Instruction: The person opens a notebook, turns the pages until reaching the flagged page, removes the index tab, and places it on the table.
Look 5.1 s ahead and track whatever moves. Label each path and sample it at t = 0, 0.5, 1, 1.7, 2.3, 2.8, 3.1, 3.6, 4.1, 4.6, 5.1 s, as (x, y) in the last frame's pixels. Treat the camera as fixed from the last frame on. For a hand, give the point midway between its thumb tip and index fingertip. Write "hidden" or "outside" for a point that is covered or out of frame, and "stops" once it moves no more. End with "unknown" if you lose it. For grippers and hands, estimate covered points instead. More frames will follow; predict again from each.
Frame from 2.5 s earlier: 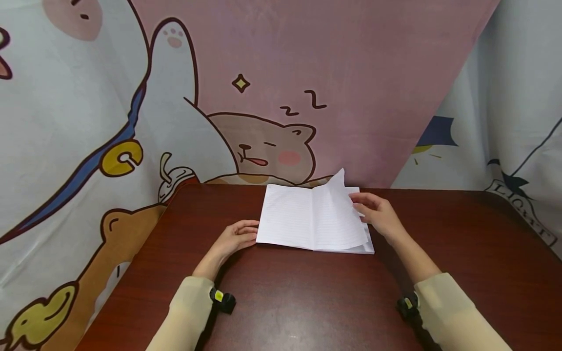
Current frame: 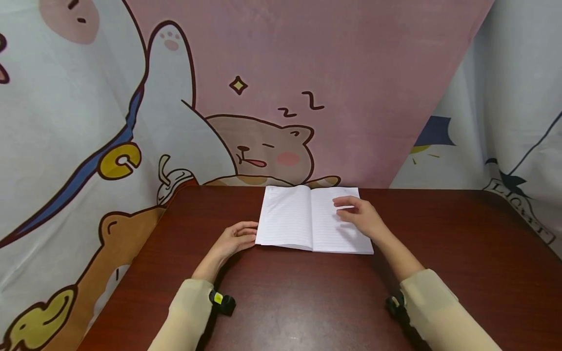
right hand: (342, 208) (353, 205) (362, 203) (369, 204) (369, 208) (368, 208) (367, 205) (368, 204) (367, 204) (368, 202) (361, 201)

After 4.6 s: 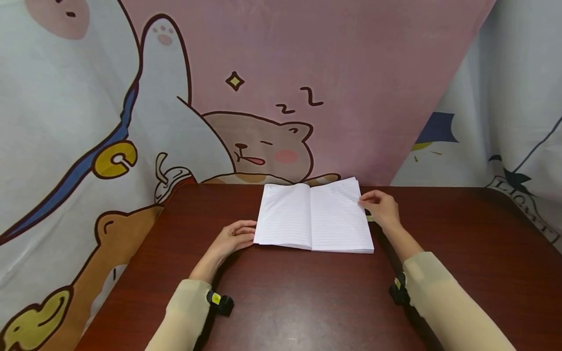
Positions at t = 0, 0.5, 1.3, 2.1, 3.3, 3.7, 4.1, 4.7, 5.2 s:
right hand: (368, 201) (361, 200) (347, 204) (334, 209) (323, 210) (315, 215) (311, 223) (311, 218) (314, 215)

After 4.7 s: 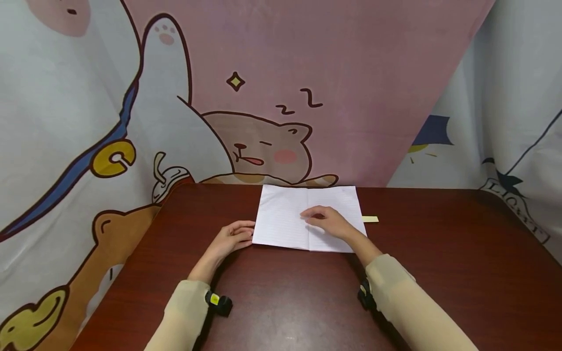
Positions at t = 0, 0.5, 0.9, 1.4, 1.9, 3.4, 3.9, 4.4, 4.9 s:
right hand: (310, 218) (313, 215) (318, 213) (326, 207) (335, 204) (355, 199) (360, 199) (362, 203) (363, 204)

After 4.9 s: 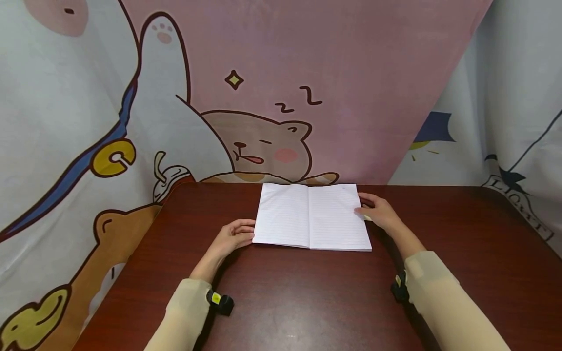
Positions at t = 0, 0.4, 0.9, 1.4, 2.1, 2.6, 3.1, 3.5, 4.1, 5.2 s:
right hand: (363, 202) (365, 200) (366, 200) (366, 200) (366, 199) (366, 199) (363, 199) (358, 200) (355, 203) (350, 209)

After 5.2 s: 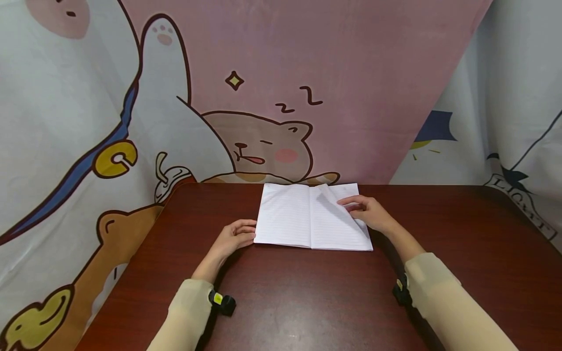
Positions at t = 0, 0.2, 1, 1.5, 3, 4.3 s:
right hand: (351, 209) (349, 210) (344, 210) (341, 210) (331, 212) (323, 214)

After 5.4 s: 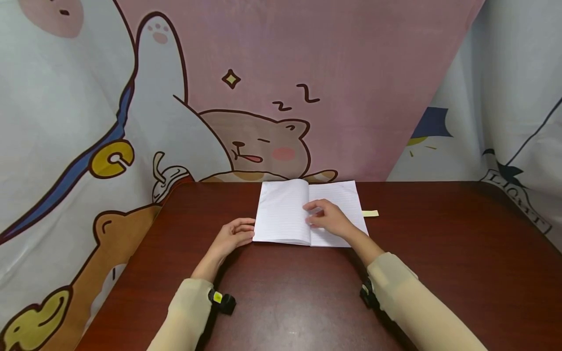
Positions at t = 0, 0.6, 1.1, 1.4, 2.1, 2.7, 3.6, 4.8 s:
right hand: (312, 215) (310, 217) (309, 217) (310, 216) (315, 212) (321, 210) (335, 202) (360, 196)

